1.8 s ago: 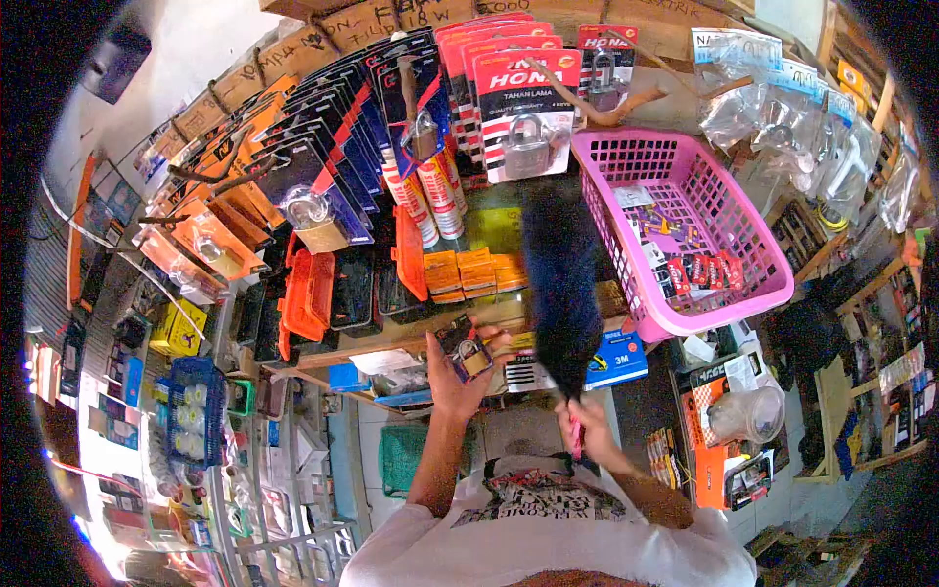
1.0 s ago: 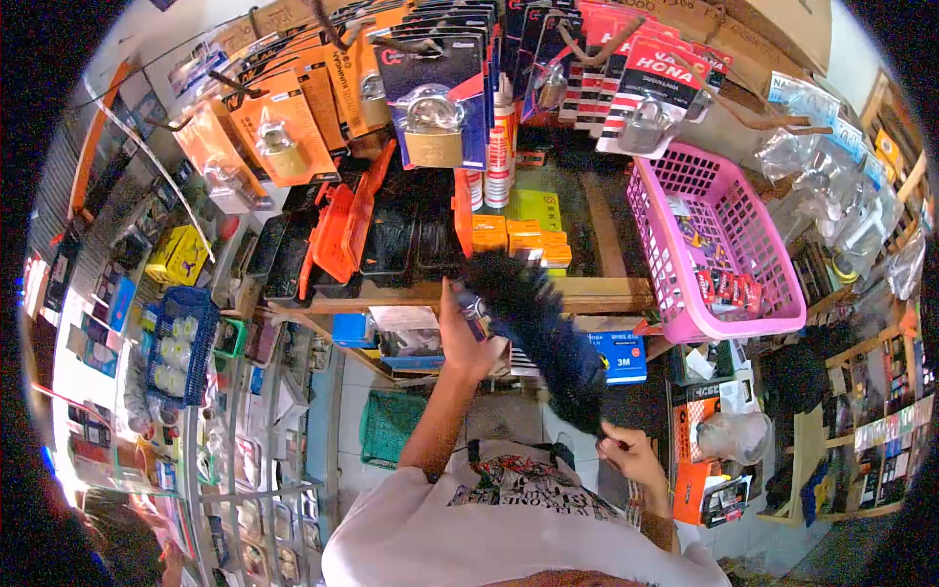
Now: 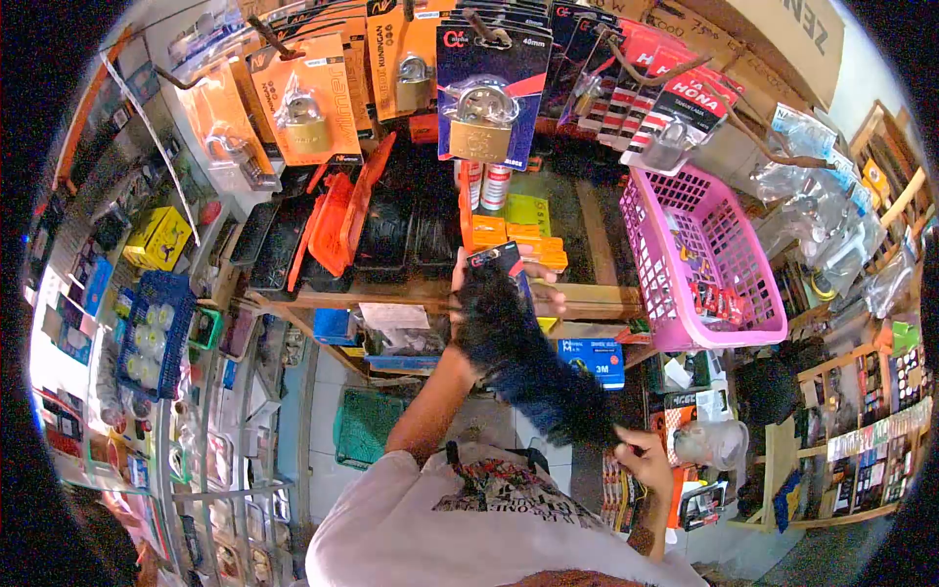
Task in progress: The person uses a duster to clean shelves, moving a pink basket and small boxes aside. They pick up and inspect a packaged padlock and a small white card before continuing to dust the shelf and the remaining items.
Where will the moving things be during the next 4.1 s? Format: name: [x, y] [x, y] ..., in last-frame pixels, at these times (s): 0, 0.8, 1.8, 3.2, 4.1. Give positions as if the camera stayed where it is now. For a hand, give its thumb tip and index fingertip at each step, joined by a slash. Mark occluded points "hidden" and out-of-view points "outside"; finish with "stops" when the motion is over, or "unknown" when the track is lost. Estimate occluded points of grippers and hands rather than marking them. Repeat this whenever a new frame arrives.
black feather duster with pink handle: [528, 364] [527, 337] [519, 323] [513, 321] [535, 316]
brass padlock in blue-black pack: [499, 273] [470, 275] [451, 254] [452, 232] hidden
left hand: [461, 247]/[532, 249] [438, 256]/[518, 244] [400, 249]/[469, 217] [418, 228]/[486, 206] [455, 233]/[517, 222]
right hand: [613, 451]/[612, 429] [567, 436]/[587, 444] [556, 436]/[563, 443] [572, 426]/[583, 437] [577, 430]/[573, 408]

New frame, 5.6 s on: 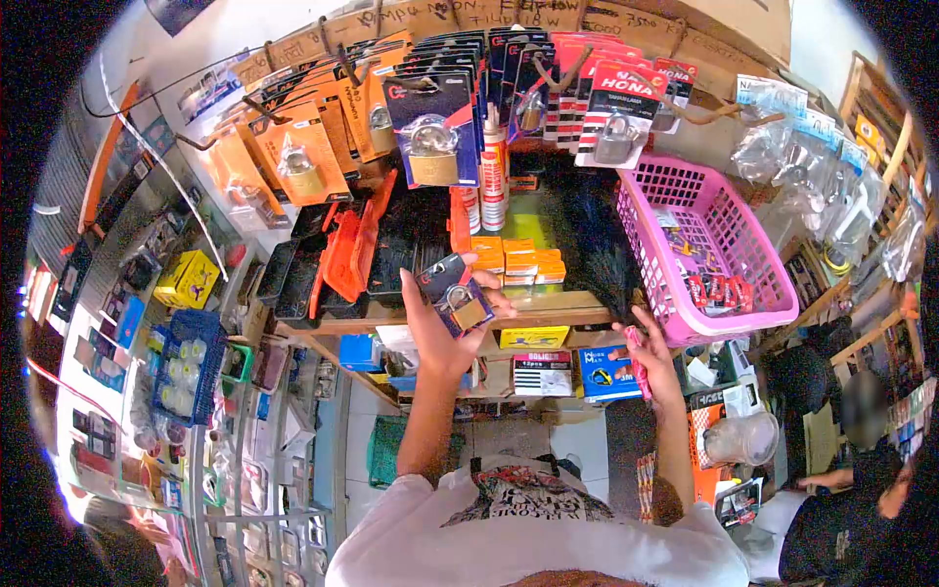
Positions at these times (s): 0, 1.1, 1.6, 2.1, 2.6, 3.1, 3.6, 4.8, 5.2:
brass padlock in blue-black pack: [456, 296] [464, 308] [481, 315] [401, 167] [413, 146] [444, 139] stops
silver padlock in red HONA pack: hidden hidden hidden hidden hidden hidden hidden [729, 234] [733, 405]
left hand: [407, 271]/[472, 256] [404, 280]/[490, 268] [391, 299]/[543, 278] [435, 216]/[354, 115] [434, 177]/[395, 104] [449, 174]/[425, 105] [508, 336]/[470, 281] [599, 405]/[593, 382] [635, 380]/[666, 388]
right hand: [633, 344]/[637, 309] [598, 380]/[611, 324] [505, 349]/[494, 327] [423, 211]/[424, 187] [428, 181]/[432, 175] [548, 359]/[542, 306] [764, 282]/[757, 266] [746, 225]/[746, 226] [732, 397]/[724, 390]

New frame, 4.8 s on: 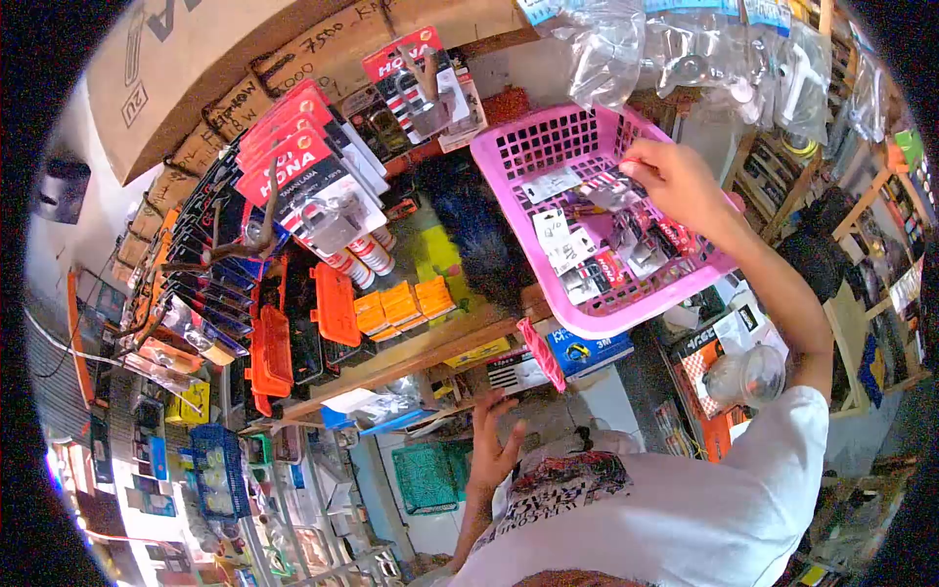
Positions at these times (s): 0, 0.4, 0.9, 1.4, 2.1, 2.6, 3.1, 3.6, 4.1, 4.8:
black feather duster with pink handle: [484, 247] [484, 247] [484, 247] [482, 243] [512, 365] [544, 435] [557, 406] [609, 390] [626, 356] [605, 395]
silver padlock in red HONA pack: [610, 191] [613, 454] [542, 427] [478, 422] [483, 408] [523, 384] [597, 378] [622, 347] [630, 317] [615, 359]
left hand: [524, 426]/[512, 403] [510, 424]/[570, 409] [538, 428]/[568, 415] [450, 409]/[491, 400] [455, 400]/[482, 382] [489, 394]/[524, 371] [554, 370]/[610, 326] [563, 363]/[618, 318] [581, 341]/[659, 283] [566, 367]/[643, 325]
right hand: [630, 171]/[634, 170] [608, 447]/[602, 435] [585, 379]/[583, 361] [530, 330]/[508, 336] [592, 453]/[580, 440] [644, 471]/[629, 448] [675, 450]/[667, 424] [708, 450]/[705, 422] [717, 440]/[714, 417] [705, 449]/[697, 431]

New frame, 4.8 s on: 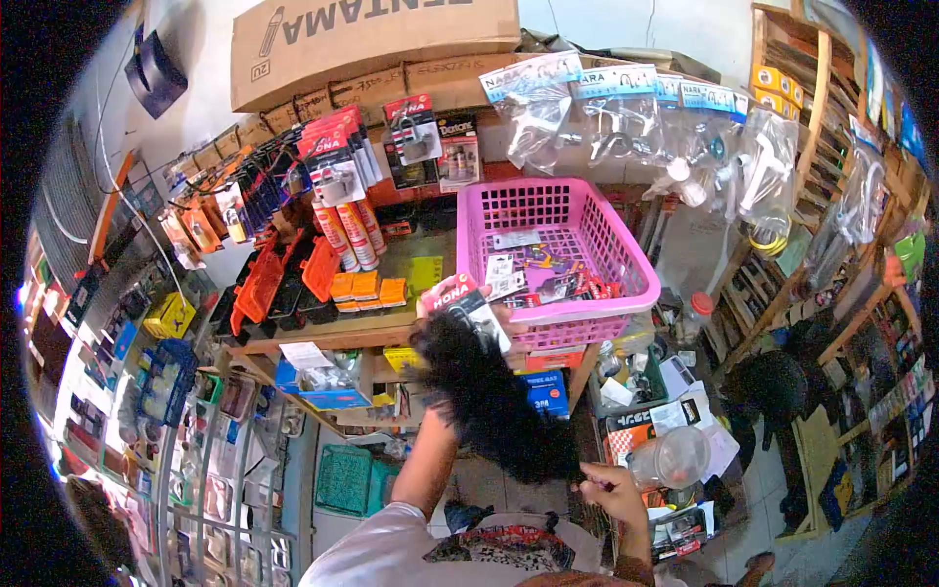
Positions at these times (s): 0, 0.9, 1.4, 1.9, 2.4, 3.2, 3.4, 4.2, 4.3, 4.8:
black feather duster with pink handle: [496, 404] [496, 372] [526, 377] [526, 390] [532, 389] [431, 386] [429, 376] [418, 383] [395, 408] [388, 402]
silver padlock in red HONA pack: [465, 311] [421, 330] [449, 339] [453, 331] [461, 349] [366, 363] [364, 363] [361, 372] [364, 371] [381, 364]
left hand: [428, 303]/[492, 293] [392, 314]/[430, 290] [411, 321]/[465, 296] [408, 326]/[468, 297] [436, 328]/[483, 304] [342, 346]/[374, 322] [333, 359]/[358, 345] [332, 366]/[355, 352] [349, 358]/[373, 344] [334, 365]/[354, 351]
right hand: [582, 485]/[578, 466] [564, 469]/[566, 488] [584, 472]/[587, 490] [586, 481]/[591, 503] [585, 483]/[595, 503] [511, 469]/[528, 486] [492, 461]/[505, 481] [485, 459]/[494, 480] [488, 457]/[499, 479] [477, 457]/[488, 479]

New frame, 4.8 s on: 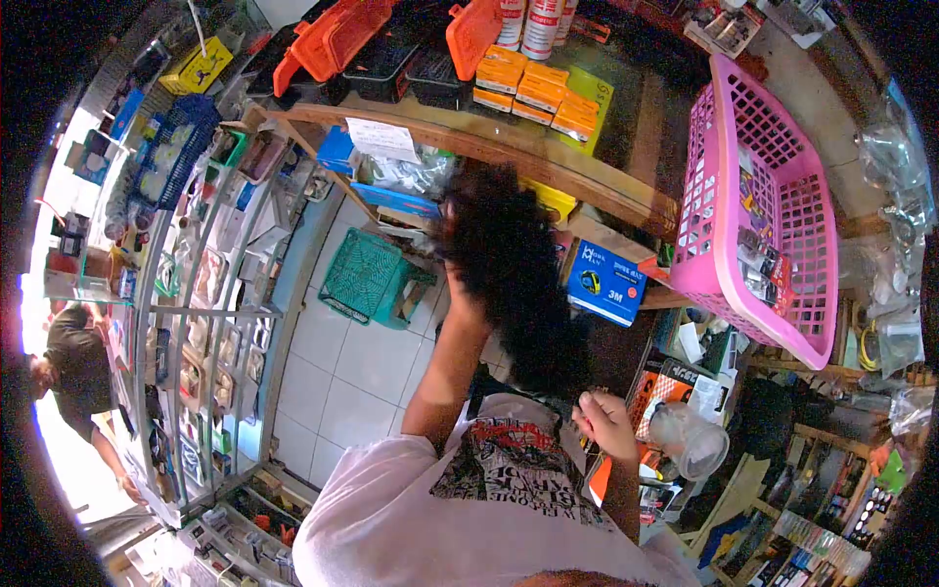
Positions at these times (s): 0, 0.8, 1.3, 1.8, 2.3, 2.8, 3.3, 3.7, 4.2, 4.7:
black feather duster with pink handle: [516, 286] [568, 335] [624, 375] [634, 442] [654, 443] [620, 433] [619, 414] [620, 417] [634, 413] [653, 403]
silver padlock in red HONA pack: [542, 237] [621, 260] [673, 358] [697, 416] [656, 430] [666, 377] [687, 369] [672, 377] hidden hidden
left hand: [455, 203]/[495, 186] [577, 258]/[635, 252] [689, 351]/[720, 352] [686, 400]/[703, 414] [685, 398]/[695, 408] [660, 347]/[691, 360] [681, 368]/[706, 372] [663, 369]/[688, 368] [649, 341]/[669, 349] [671, 345]/[690, 356]
right hand: [584, 395]/[580, 421] [619, 440]/[615, 461] [629, 477]/[619, 490] [641, 522]/[626, 532] [659, 519]/[652, 537] [637, 506]/[630, 525] [622, 493]/[606, 505] [632, 493]/[618, 504] [640, 491]/[627, 506] [641, 485]/[627, 496]

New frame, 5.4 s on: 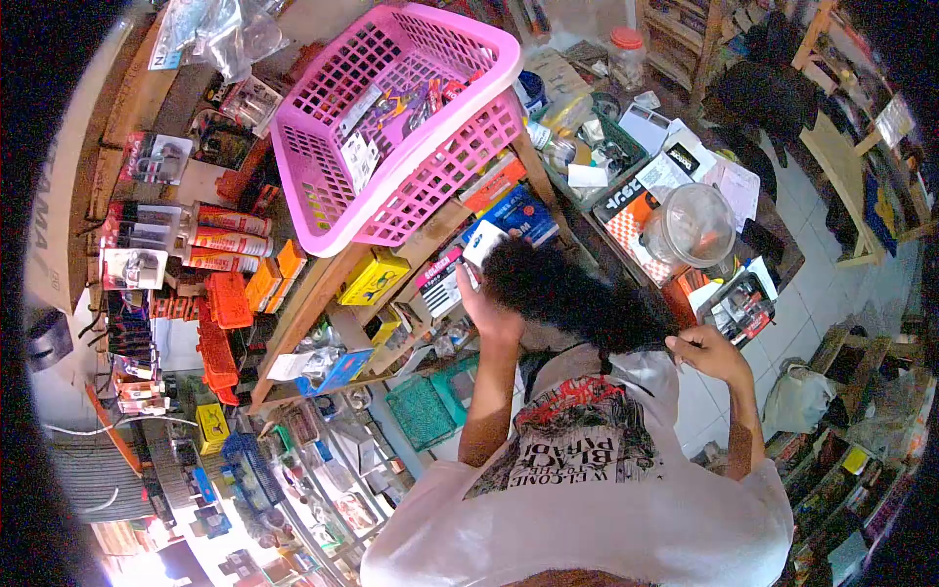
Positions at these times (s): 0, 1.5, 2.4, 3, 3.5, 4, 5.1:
black feather duster with pink handle: [575, 298] [545, 288] [536, 318] [399, 318] [316, 228] [301, 215] [191, 340]
silver padlock in red HONA pack: [486, 247] hidden [483, 263] [474, 295] [393, 354] [248, 360] [144, 297]
left hand: [457, 265]/[500, 234] [453, 283]/[472, 249] [476, 292]/[483, 258] [446, 312]/[461, 285] [374, 365]/[385, 335] [242, 375]/[231, 332] [156, 320]/[124, 311]
right hand: [670, 345]/[681, 363] [632, 348]/[648, 366] [633, 351]/[649, 372] [509, 356]/[522, 351] [376, 289]/[376, 271] [338, 268]/[352, 260] [148, 284]/[163, 293]

